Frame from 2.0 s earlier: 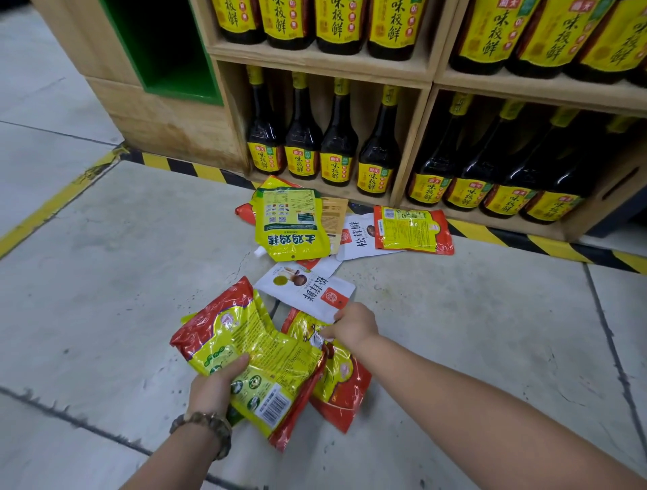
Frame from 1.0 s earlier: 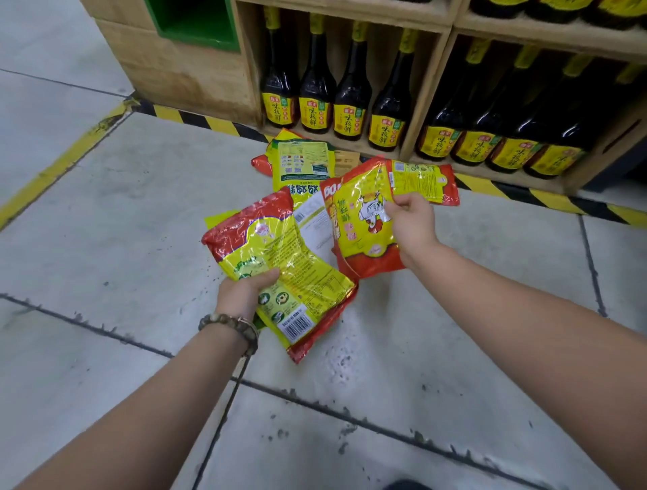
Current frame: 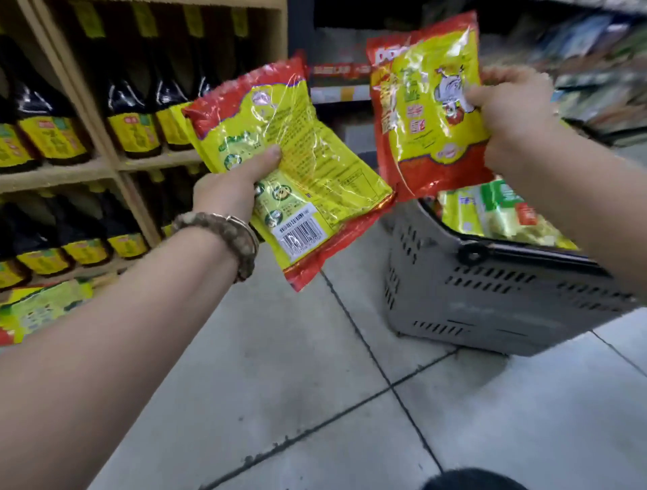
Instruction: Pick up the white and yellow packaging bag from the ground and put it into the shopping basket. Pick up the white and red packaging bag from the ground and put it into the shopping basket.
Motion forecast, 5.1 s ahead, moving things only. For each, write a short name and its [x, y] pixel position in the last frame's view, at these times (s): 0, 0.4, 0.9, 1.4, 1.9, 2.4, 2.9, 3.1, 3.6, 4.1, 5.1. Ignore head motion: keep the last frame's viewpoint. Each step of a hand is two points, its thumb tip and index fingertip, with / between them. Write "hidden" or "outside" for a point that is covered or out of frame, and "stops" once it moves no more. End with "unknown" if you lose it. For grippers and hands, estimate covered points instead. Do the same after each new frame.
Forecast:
bunch of yellow and red seasoning bags: [288, 172] [485, 104] [520, 151] [546, 165] [543, 167] [545, 171] [533, 173] hidden hidden hidden hidden
red and yellow chicken seasoning bag: [427, 109] [562, 140] [566, 167] [599, 169] [598, 181] [579, 173] hidden hidden hidden hidden hidden
left hand: [289, 147]/[265, 163] [474, 80]/[427, 102] [496, 129]/[441, 110] [524, 147]/[517, 124] [520, 145]/[493, 135] [559, 160]/[526, 135] [420, 152]/[395, 123] [286, 207]/[268, 177] [136, 307]/[120, 283] [136, 332]/[127, 315] [139, 343]/[135, 331]
right hand: [454, 98]/[462, 77] [591, 133]/[604, 121] [595, 149]/[588, 139] [574, 130]/[561, 131] [568, 142]/[565, 132] [577, 162]/[576, 145] [471, 119]/[479, 73] [336, 158]/[333, 117] [197, 262]/[182, 240] [183, 295]/[198, 271] [151, 315]/[153, 284]

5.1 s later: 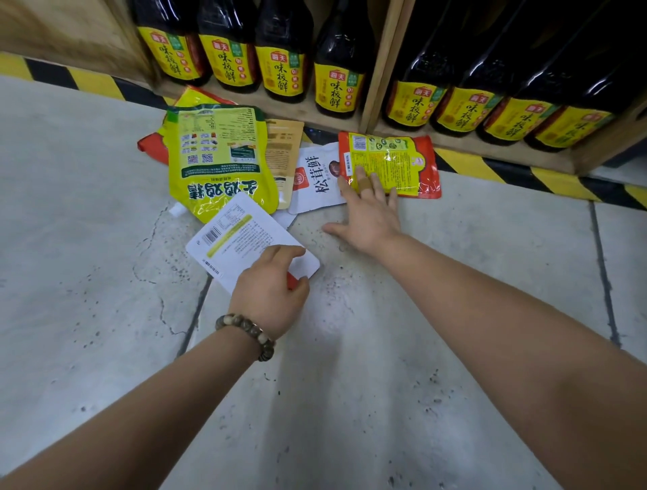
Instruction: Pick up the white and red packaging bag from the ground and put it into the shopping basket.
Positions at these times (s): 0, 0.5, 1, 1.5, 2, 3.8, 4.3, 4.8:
white pouch with red label: [318, 177] [317, 174] [336, 160] [287, 248] [216, 278] hidden hidden hidden
red and yellow chicken seasoning packet: [389, 166] [387, 166] [379, 217] [366, 294] [358, 259] hidden hidden [174, 288]
white pouch with red label: [248, 245] [248, 245] [248, 245] [248, 245] [248, 245] [248, 245] [237, 222] [263, 221]
left hand: [302, 272]/[302, 247] [287, 272]/[291, 250] [299, 245]/[281, 221] [293, 238]/[282, 221] [217, 266]/[212, 247] unknown
right hand: [322, 222]/[341, 172] [359, 190]/[349, 181] [402, 143]/[392, 151] [348, 190]/[352, 204] [378, 183]/[381, 201] [223, 204]/[258, 160] [235, 242]/[258, 194] [272, 177]/[284, 166]

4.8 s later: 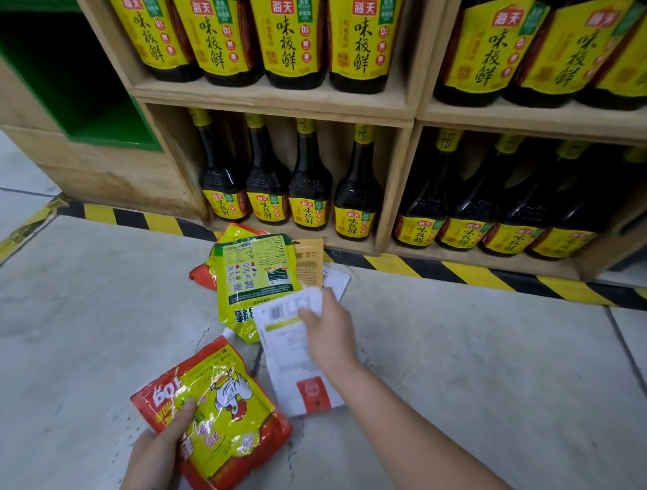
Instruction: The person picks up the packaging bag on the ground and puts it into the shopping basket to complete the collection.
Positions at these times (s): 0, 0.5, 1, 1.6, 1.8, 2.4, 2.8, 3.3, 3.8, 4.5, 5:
red and yellow chicken seasoning packet: [212, 414] [181, 377] [170, 380] [149, 395] [144, 386] [121, 354] hidden hidden hidden hidden hidden
white pouch with red label: [298, 352] [250, 392] [241, 394] [222, 405] [220, 403] [222, 431] hidden hidden hidden hidden hidden
yellow and green spout pouch: [256, 278] [256, 278] [253, 274] [258, 287] [280, 290] [405, 297] hidden hidden hidden hidden hidden
left hand: [195, 400]/[196, 419] [221, 360]/[232, 373] [222, 369]/[219, 376] [206, 380]/[204, 381] [200, 376]/[199, 374] [198, 349]/[211, 330] unknown
right hand: [303, 304]/[313, 292] [247, 326]/[258, 320] [252, 289]/[287, 266] [279, 287]/[280, 288] [290, 290]/[297, 268] [429, 304]/[449, 243] unknown

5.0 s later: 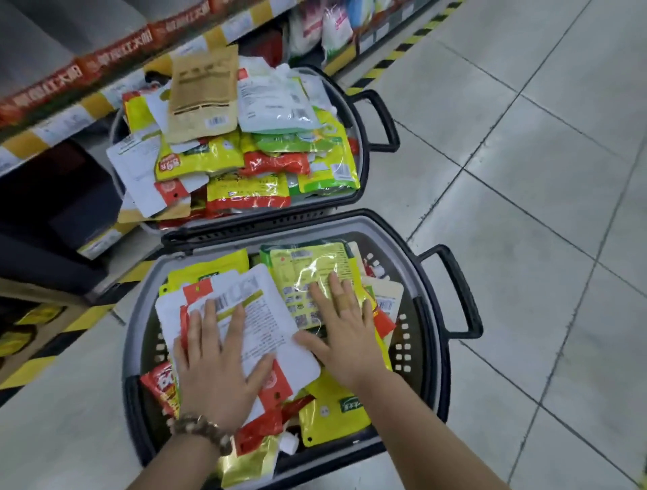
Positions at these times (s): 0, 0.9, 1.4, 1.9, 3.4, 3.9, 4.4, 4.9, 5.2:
white pouch with red label: [182, 308] [167, 308] [48, 402] hidden hidden hidden hidden hidden hidden
red and yellow chicken seasoning packet: [258, 426] [166, 408] [191, 412] stops
white pouch with red label: [253, 333] [242, 343] [227, 385] stops
yellow and green spout pouch: [323, 298] [333, 304] [201, 448] stops
left hand: [272, 346]/[239, 310] [247, 346]/[216, 303] outside outside outside outside outside outside outside
right hand: [296, 328]/[311, 278] [280, 316]/[290, 264] outside outside outside outside outside outside outside

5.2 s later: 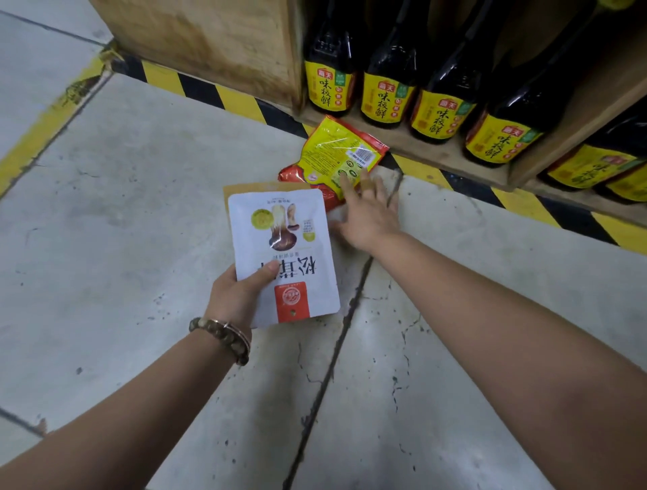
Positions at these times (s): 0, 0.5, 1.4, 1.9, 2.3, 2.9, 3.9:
brown kraft paper pouch: [258, 189] [227, 196] [292, 131] hidden hidden hidden hidden
white mushroom seasoning pouch: [284, 257] [261, 256] [320, 219] outside hidden hidden hidden
small red and yellow chicken seasoning bag: [336, 160] [331, 155] [453, 181] outside hidden hidden hidden
left hand: [279, 264]/[276, 258] [258, 261]/[254, 258] [315, 236]/[310, 227] outside unknown
right hand: [328, 217]/[344, 170] [313, 199]/[313, 170] [505, 174]/[487, 166] unknown

